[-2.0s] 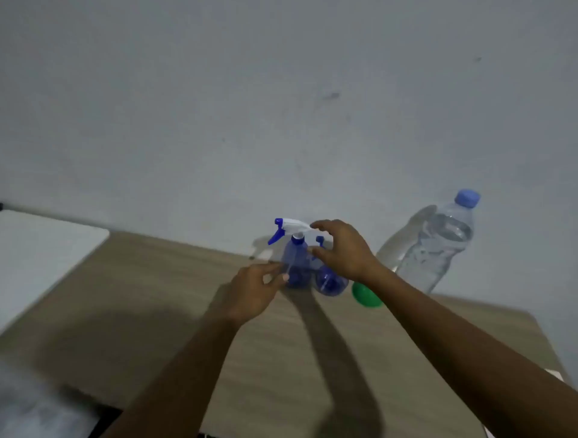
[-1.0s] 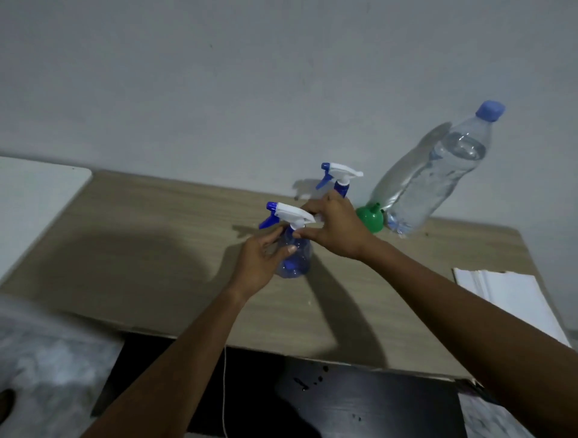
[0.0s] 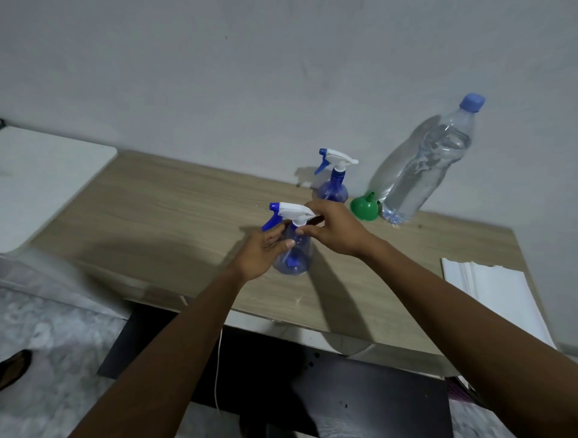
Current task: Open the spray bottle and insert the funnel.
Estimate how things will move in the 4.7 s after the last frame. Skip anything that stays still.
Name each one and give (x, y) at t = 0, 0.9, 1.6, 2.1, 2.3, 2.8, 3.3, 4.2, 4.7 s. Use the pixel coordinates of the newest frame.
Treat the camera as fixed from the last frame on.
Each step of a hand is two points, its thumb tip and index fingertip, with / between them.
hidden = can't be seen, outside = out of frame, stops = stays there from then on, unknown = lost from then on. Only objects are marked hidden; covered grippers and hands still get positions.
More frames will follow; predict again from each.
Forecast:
translucent blue spray bottle body: (293, 253) (294, 255) (294, 254) (296, 250) (299, 248) (302, 251) (305, 255) (310, 257) (308, 260)
white and blue trigger spray head: (292, 213) (298, 209) (296, 212) (324, 117) (324, 123) (297, 225) stops
green plastic funnel: (365, 207) (365, 207) (365, 207) (365, 207) (365, 207) (365, 207) (365, 207) (359, 201) (309, 215)
left hand: (288, 246)/(288, 224) (288, 247)/(289, 224) (288, 246)/(289, 222) (293, 244)/(296, 217) (305, 244)/(300, 215) (306, 249)/(311, 223) (313, 254)/(311, 231) (313, 254)/(318, 234) (310, 254)/(316, 237)
right hand: (299, 230)/(299, 222) (302, 235)/(299, 217) (297, 234)/(302, 221) (328, 154)/(329, 139) (333, 152)/(338, 132) (307, 237)/(305, 229) (334, 213)/(342, 208) (369, 212)/(375, 214) (322, 233)/(323, 222)

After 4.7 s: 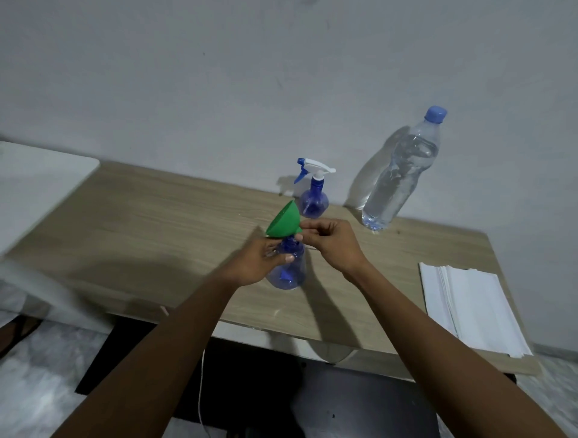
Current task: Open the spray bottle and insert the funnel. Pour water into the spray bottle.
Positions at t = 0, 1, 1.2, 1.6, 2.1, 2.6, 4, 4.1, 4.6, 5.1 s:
large clear water bottle: (402, 176) (402, 176) (402, 176) (402, 176) (402, 176) (402, 176) (392, 252) stops
light blue bottle cap: (435, 115) (435, 115) (435, 115) (435, 115) (435, 115) (435, 115) (445, 187) (447, 187) (457, 197) (466, 191)
left hand: (288, 260)/(295, 244) (295, 259)/(294, 238) (294, 257)/(295, 240) (291, 257)/(294, 242) (294, 274)/(270, 252) (395, 212)/(378, 200) (440, 230)/(416, 206) (431, 227)/(421, 200) (436, 227)/(419, 209) (425, 226)/(417, 196)
right hand: (298, 239)/(300, 229) (295, 242)/(295, 228) (295, 247)/(295, 232) (290, 248)/(293, 222) (319, 254)/(324, 222) (425, 141)/(436, 130) (416, 184)/(422, 185) (422, 186)/(420, 187) (415, 179)/(435, 189) (439, 187)/(417, 182)

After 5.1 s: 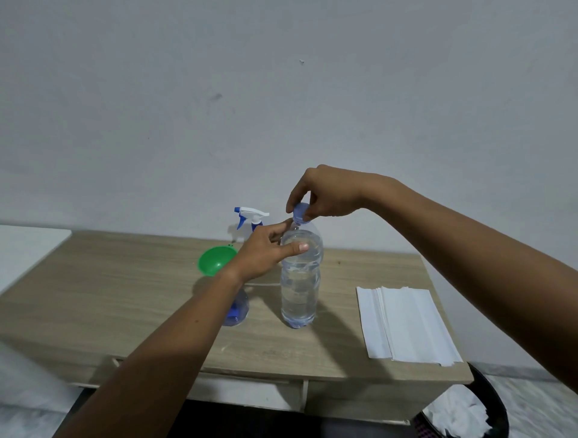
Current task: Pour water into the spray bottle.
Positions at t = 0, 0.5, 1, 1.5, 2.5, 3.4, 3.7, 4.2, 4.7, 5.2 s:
large clear water bottle: (301, 273) (301, 271) (301, 267) (300, 266) (285, 305) (296, 314) (301, 314) stops
light blue bottle cap: (302, 211) (337, 236) (325, 324) (228, 318) stops
left hand: (306, 245)/(304, 223) (307, 248)/(299, 221) (305, 249)/(295, 222) (263, 314)/(260, 305) (227, 297)/(226, 283) stops
right hand: (305, 213)/(290, 212) (333, 246)/(333, 234) (314, 333)/(322, 319) (277, 272)/(310, 232) (257, 297)/(267, 255) (253, 305)/(261, 265) (257, 305)/(262, 265) stops

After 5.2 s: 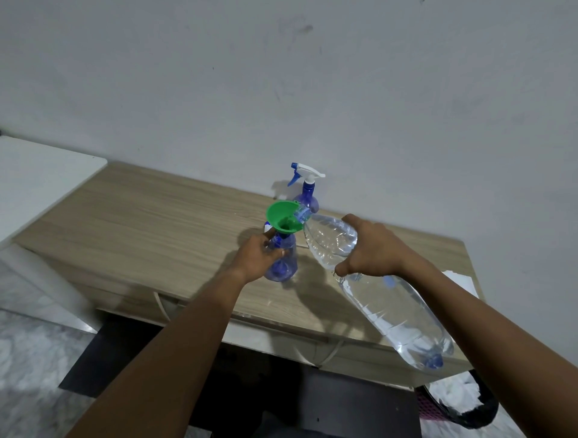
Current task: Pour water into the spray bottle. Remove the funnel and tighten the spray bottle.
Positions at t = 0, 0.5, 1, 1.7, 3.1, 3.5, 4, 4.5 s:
translucent blue spray bottle body: (281, 259) (281, 259) (281, 259) (281, 260) (281, 262) (276, 266) (251, 251) (248, 248)
green plastic funnel: (285, 218) (285, 218) (285, 218) (285, 218) (285, 218) (284, 226) (297, 254) (291, 266)
large clear water bottle: (377, 286) (377, 286) (376, 286) (367, 280) (360, 216) stops
left hand: (285, 253)/(282, 242) (285, 252)/(283, 242) (287, 252)/(284, 241) (287, 253)/(285, 242) (284, 255)/(285, 240) (280, 260)/(283, 245) (253, 249)/(257, 226) (254, 247)/(257, 224)
right hand: (334, 270)/(337, 230) (332, 270)/(336, 229) (333, 270)/(336, 231) (331, 265)/(335, 223) (308, 245)/(320, 230) (279, 248)/(290, 221) (291, 275)/(302, 249) (281, 280)/(300, 260)

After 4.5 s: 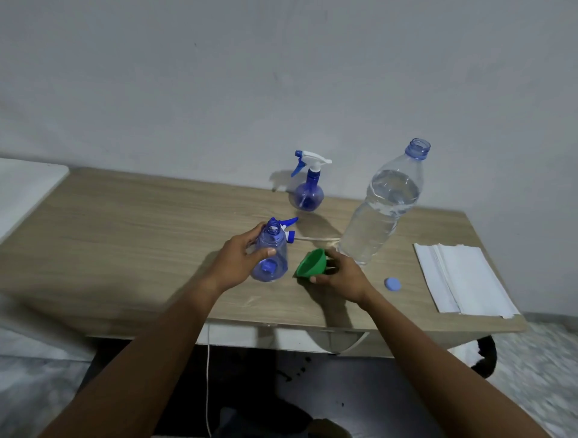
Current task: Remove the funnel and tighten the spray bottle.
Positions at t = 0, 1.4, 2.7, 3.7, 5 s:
white and blue trigger spray head: (285, 228) (283, 226) (267, 160) (266, 209) (276, 208)
right hand: (307, 283)/(318, 256) (291, 246)/(291, 236) (282, 186)/(276, 180) (272, 231)/(272, 220) (271, 231)/(272, 220)

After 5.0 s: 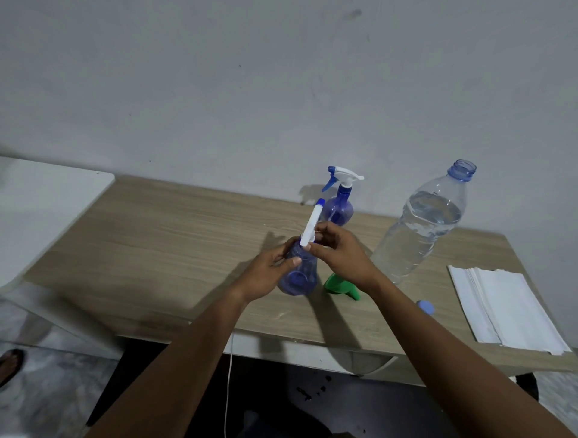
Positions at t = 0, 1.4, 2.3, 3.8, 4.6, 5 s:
right hand: (304, 246)/(306, 235) (299, 249)/(309, 238) (310, 247)/(304, 234) (311, 247)/(301, 235) (307, 247)/(302, 238) (299, 256)/(323, 229)

